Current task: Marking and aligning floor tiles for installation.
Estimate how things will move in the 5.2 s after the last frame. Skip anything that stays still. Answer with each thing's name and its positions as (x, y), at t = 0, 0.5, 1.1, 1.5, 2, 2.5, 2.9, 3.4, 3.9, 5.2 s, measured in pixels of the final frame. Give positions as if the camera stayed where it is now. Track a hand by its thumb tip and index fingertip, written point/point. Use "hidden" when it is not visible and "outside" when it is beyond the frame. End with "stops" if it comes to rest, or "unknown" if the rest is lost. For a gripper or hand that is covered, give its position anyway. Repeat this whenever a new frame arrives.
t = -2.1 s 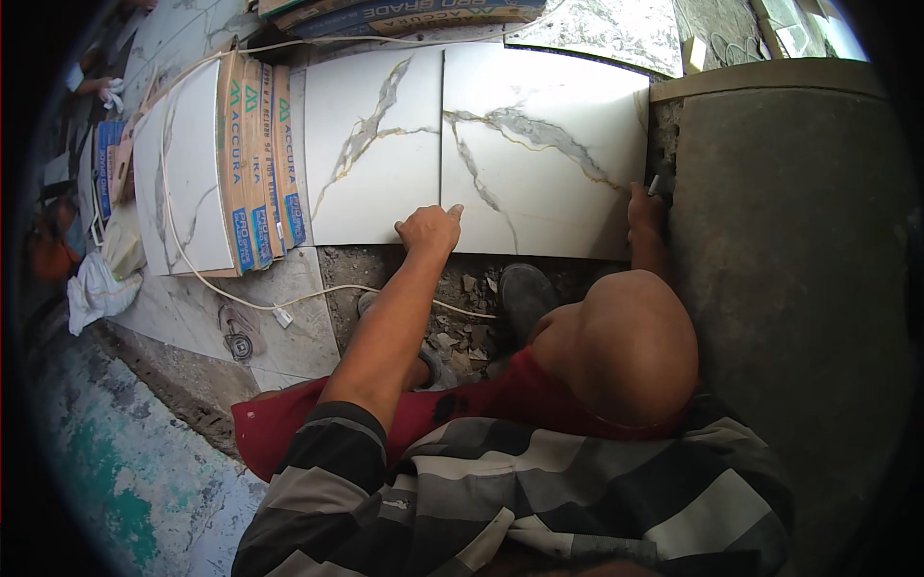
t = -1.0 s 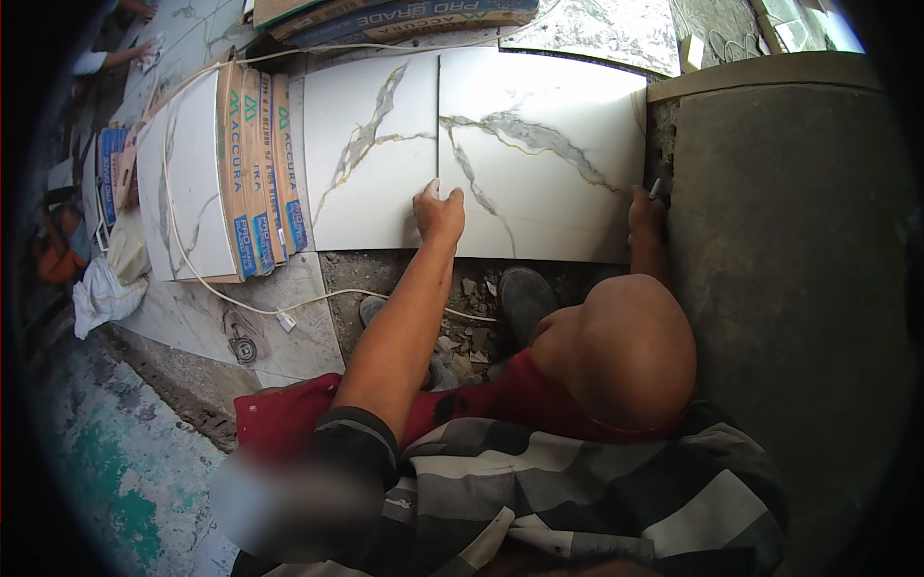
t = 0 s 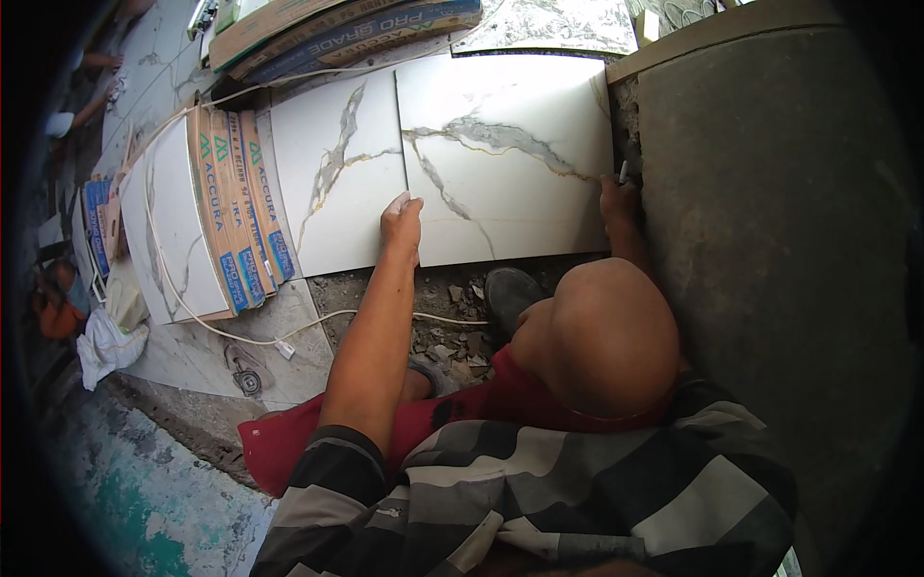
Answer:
left hand: (420, 200)/(410, 194) (418, 206)/(412, 198) (417, 209)/(410, 201) (422, 211)/(410, 201) (444, 209)/(413, 175) (446, 191)/(421, 170) (445, 188)/(425, 147) (453, 176)/(426, 138) (453, 170)/(424, 135) (453, 185)/(426, 142)

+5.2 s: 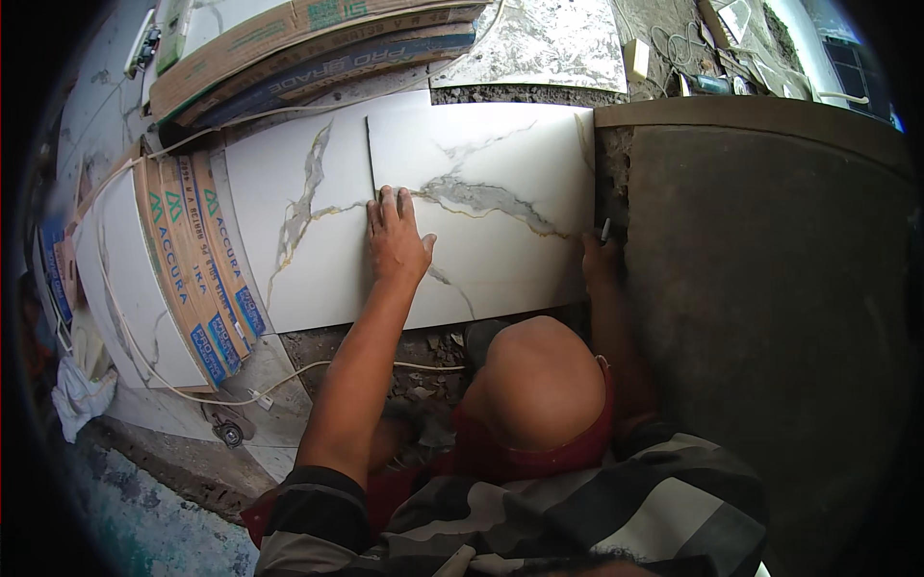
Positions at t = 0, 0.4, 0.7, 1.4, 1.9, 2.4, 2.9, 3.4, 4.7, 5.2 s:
left hand: (429, 238)/(401, 191) (429, 230)/(395, 191) (429, 228)/(403, 192) (430, 228)/(404, 193) (429, 227)/(405, 194) (429, 226)/(403, 193) (431, 226)/(407, 194) (430, 228)/(406, 193) (416, 235)/(388, 190) (410, 237)/(388, 189)

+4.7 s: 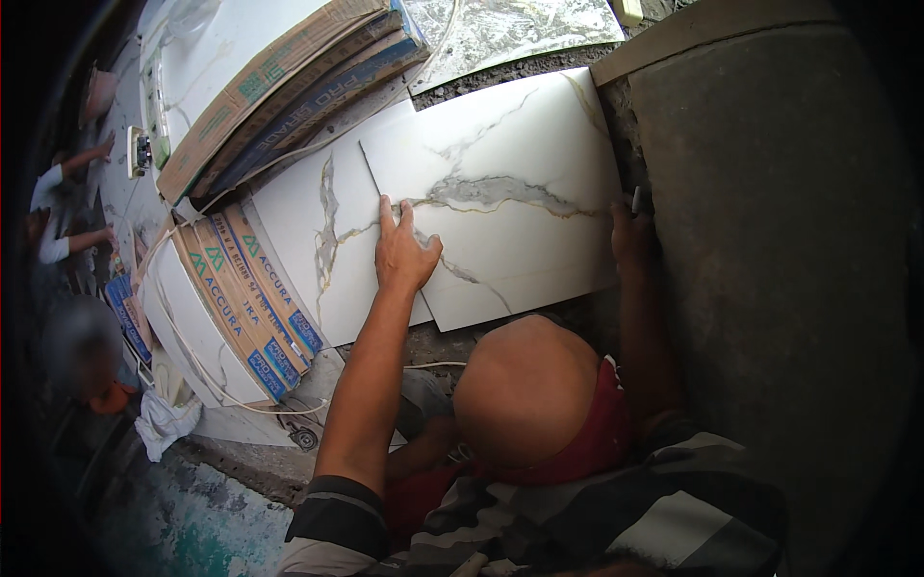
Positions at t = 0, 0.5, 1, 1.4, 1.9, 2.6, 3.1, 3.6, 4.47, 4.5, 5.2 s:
white marble-patterned tile: (504, 199) (504, 198) (507, 196) (503, 186) (499, 184) (486, 191) (474, 194) (470, 200) hidden hidden (470, 197)
marker pen: (635, 203) (637, 201) (640, 200) (643, 197) (639, 196) (491, 126) (361, 105) (354, 108) (352, 113) (352, 113) (355, 105)
right hand: (618, 202)/(630, 196) (616, 201)/(639, 189) (617, 201)/(637, 196) (621, 201)/(636, 202) (616, 198)/(633, 201) (506, 92)/(498, 103) (357, 124)/(363, 110) (353, 127)/(357, 113) (352, 133)/(356, 121) (352, 132)/(356, 121) (351, 123)/(356, 109)

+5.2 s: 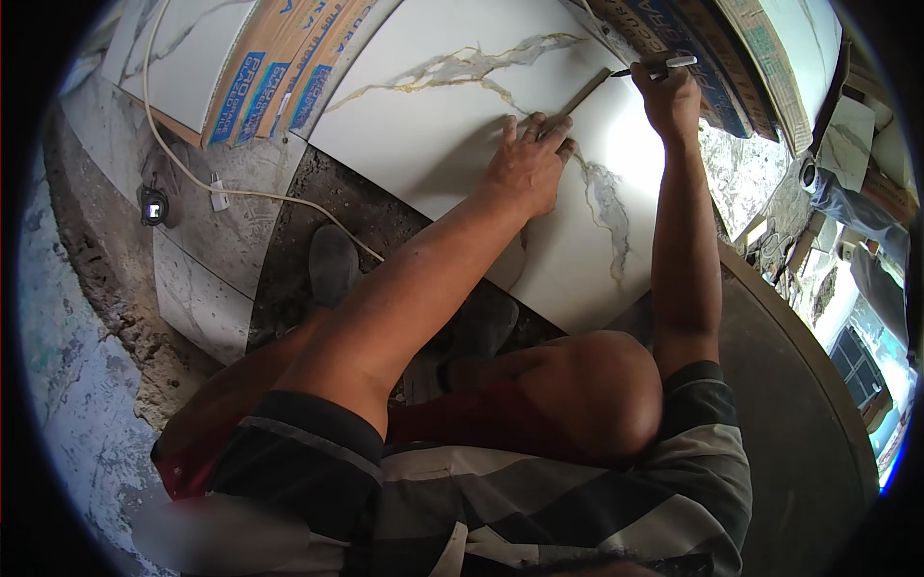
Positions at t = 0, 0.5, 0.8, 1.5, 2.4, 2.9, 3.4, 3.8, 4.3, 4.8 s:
marker pen: (655, 66) (644, 107) (656, 131) (657, 87) (645, 61) (638, 55) (634, 42) (630, 40) (619, 42) (612, 47)
right hand: (636, 65)/(645, 63) (627, 97)/(630, 104) (644, 119)/(646, 126) (639, 85)/(648, 87) (625, 64)/(636, 57) (621, 60)/(629, 54) (621, 53)/(627, 42) (620, 53)/(628, 42) (613, 52)/(623, 36) (606, 62)/(615, 44)

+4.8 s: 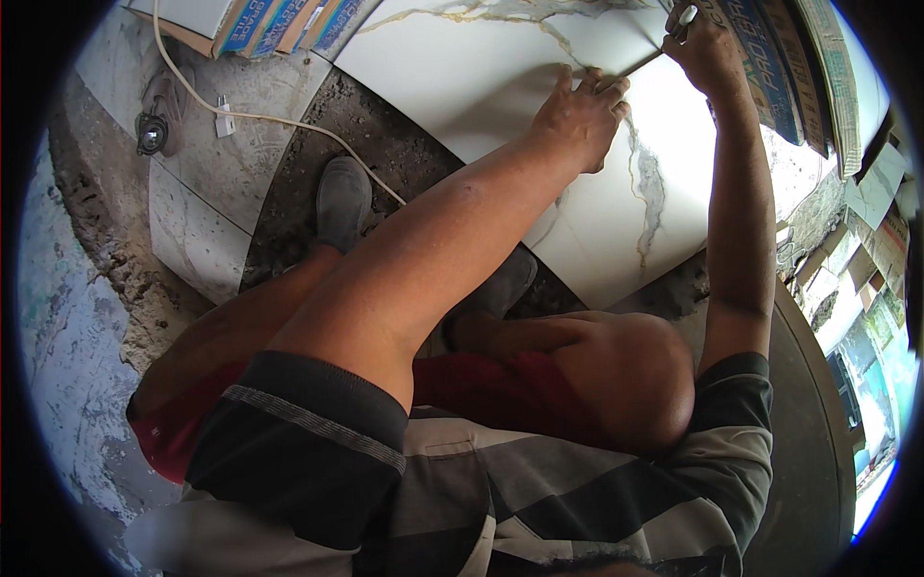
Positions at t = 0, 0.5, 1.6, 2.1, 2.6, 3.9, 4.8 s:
white marble-patterned tile: (647, 180) (646, 180) (641, 195) (636, 186) (639, 188) (636, 180) (659, 199)
marker pen: (683, 22) (702, 20) (648, 289) (624, 285) stops
left hand: (590, 135)/(620, 103) (590, 134)/(620, 104) (583, 134)/(619, 99) (582, 132)/(616, 98) (578, 138)/(618, 100) (500, 180)/(478, 165) (569, 269)/(532, 249)
right hand: (673, 34)/(686, 19) (685, 39)/(697, 34) (635, 291)/(636, 284) (610, 289)/(617, 288) stops

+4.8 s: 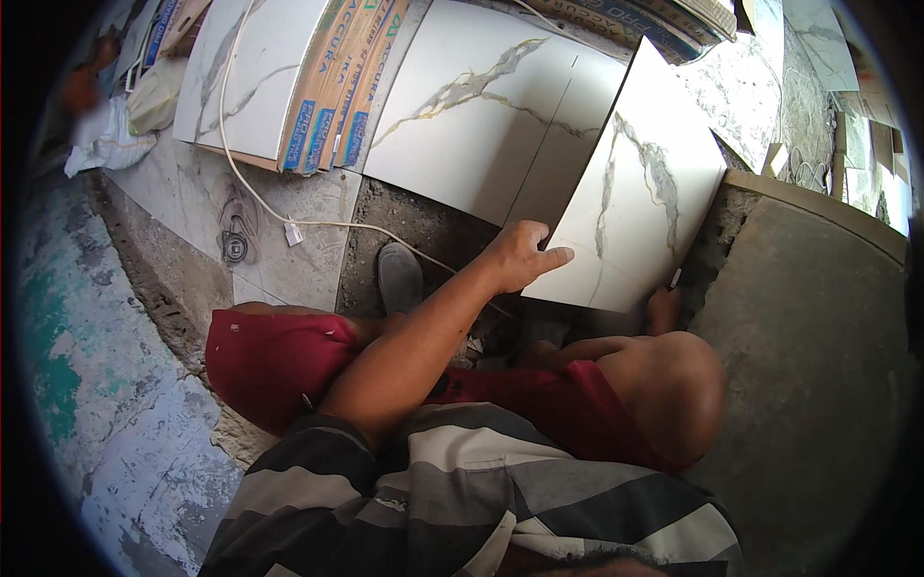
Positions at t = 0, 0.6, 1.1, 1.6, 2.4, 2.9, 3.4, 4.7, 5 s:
white marble-patterned tile: (644, 183) (645, 182) (645, 181) (647, 186) (626, 182) stops
left hand: (570, 256)/(541, 257) (571, 257)/(540, 257) (573, 258)/(541, 259) (569, 256)/(541, 256) (529, 215)/(520, 216) (527, 209)/(505, 210) (521, 194)/(502, 205) (520, 192)/(504, 206) (518, 192)/(499, 193)

